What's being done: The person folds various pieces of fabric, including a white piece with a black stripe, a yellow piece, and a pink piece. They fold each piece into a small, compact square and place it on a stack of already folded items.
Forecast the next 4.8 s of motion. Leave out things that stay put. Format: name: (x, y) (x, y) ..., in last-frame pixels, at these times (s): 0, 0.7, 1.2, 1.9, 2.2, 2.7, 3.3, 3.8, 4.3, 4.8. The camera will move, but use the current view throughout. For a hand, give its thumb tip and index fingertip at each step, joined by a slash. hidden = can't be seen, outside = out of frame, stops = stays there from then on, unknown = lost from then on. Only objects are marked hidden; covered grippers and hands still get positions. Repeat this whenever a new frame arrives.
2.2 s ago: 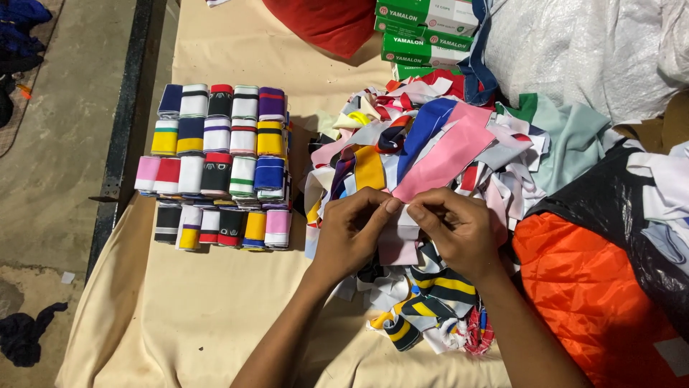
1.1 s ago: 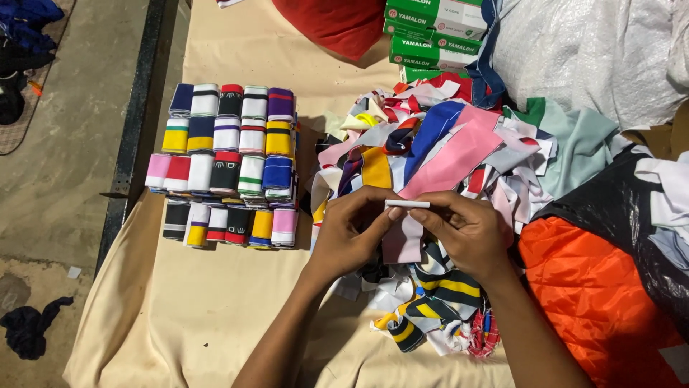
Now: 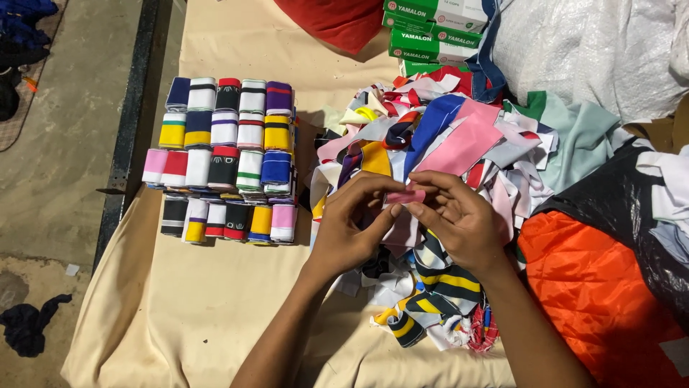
pink fabric strip: (406, 198) (409, 202) (402, 214) (406, 199) (406, 203) (403, 211) (403, 199) (405, 204) (405, 200) (392, 205)
left hand: (402, 206)/(405, 185) (397, 202)/(403, 189) (384, 207)/(400, 198) (394, 204)/(399, 190) (395, 204)/(403, 190) (391, 214)/(404, 200) (396, 204)/(398, 190) (389, 205)/(395, 191) (395, 204)/(395, 191) (398, 209)/(393, 167)
right hand: (415, 206)/(415, 173) (411, 207)/(406, 192) (424, 215)/(409, 200) (411, 210)/(406, 197) (416, 210)/(413, 194) (423, 211)/(413, 197) (411, 209)/(409, 193) (423, 207)/(417, 195) (432, 203)/(420, 172) (406, 209)/(402, 196)

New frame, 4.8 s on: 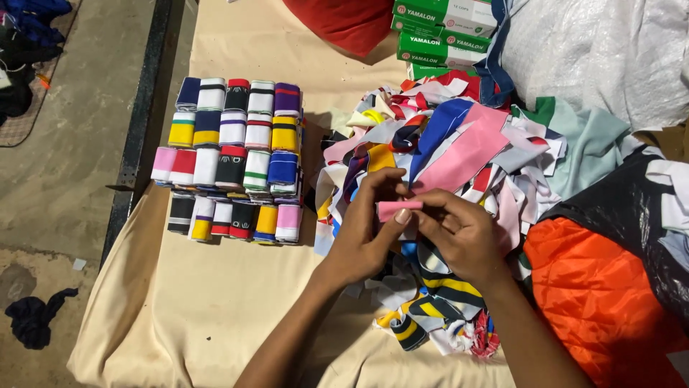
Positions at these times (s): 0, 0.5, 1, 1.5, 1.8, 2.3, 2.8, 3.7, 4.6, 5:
pink fabric strip: (398, 208) (410, 201) (409, 209) (408, 195) (407, 199) (407, 205) (413, 209) (407, 203) (413, 203) (412, 199)
left hand: (405, 212)/(400, 170) (409, 212)/(406, 198) (390, 201)/(410, 191) (400, 205)/(393, 169) (410, 208)/(408, 196) (404, 208)/(406, 196) (403, 211)/(412, 200) (401, 205)/(406, 188) (408, 210)/(410, 189) (406, 206)/(411, 198)
right hand: (413, 212)/(408, 199) (418, 206)/(413, 197) (424, 209)/(419, 198) (417, 206)/(414, 191) (417, 207)/(415, 197) (417, 214)/(417, 196) (424, 212)/(420, 200) (424, 212)/(422, 195) (420, 212)/(426, 189) (419, 206)/(415, 193)

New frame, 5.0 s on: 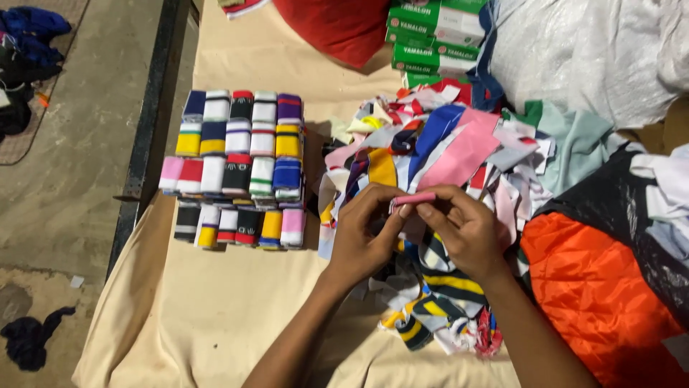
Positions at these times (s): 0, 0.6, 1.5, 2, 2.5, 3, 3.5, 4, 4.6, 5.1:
left hand: (408, 206)/(413, 198) (408, 209)/(413, 196) (407, 208)/(407, 189) (403, 206)/(405, 195) (405, 207)/(408, 195) (402, 203)/(404, 190) (418, 221)/(402, 173) (402, 206)/(405, 192) (408, 209)/(413, 196) (408, 210)/(412, 197)

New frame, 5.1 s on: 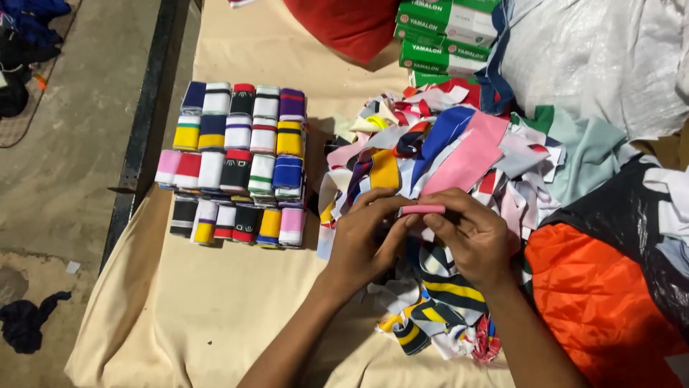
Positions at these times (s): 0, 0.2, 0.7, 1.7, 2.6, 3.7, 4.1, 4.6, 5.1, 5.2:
pink fabric strip: (423, 210) (422, 211) (416, 208) (417, 204) (418, 218) (469, 194) (451, 182) (406, 218) (415, 209) (417, 209)
left hand: (413, 214)/(417, 201) (413, 218)/(418, 200) (412, 210)/(417, 199) (407, 209)/(409, 183) (408, 228)/(416, 201) (437, 286)/(397, 276) (420, 235)/(406, 217) (421, 224)/(408, 171) (406, 214)/(411, 198) (408, 215)/(414, 197)
right hand: (424, 216)/(422, 199) (427, 218)/(421, 206) (421, 212)/(413, 207) (432, 208)/(423, 186) (428, 219)/(425, 204) (474, 204)/(471, 191) (455, 188)/(456, 177) (419, 228)/(404, 211) (430, 219)/(425, 199) (432, 218)/(427, 200)

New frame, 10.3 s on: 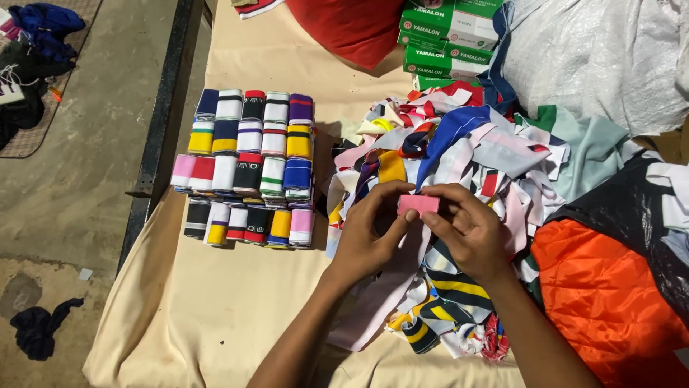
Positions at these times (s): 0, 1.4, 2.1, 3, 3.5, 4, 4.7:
left hand: (414, 211)/(415, 188) (409, 219)/(418, 204) (412, 206)/(411, 194) (413, 212)/(421, 194) (416, 213)/(411, 192) stops

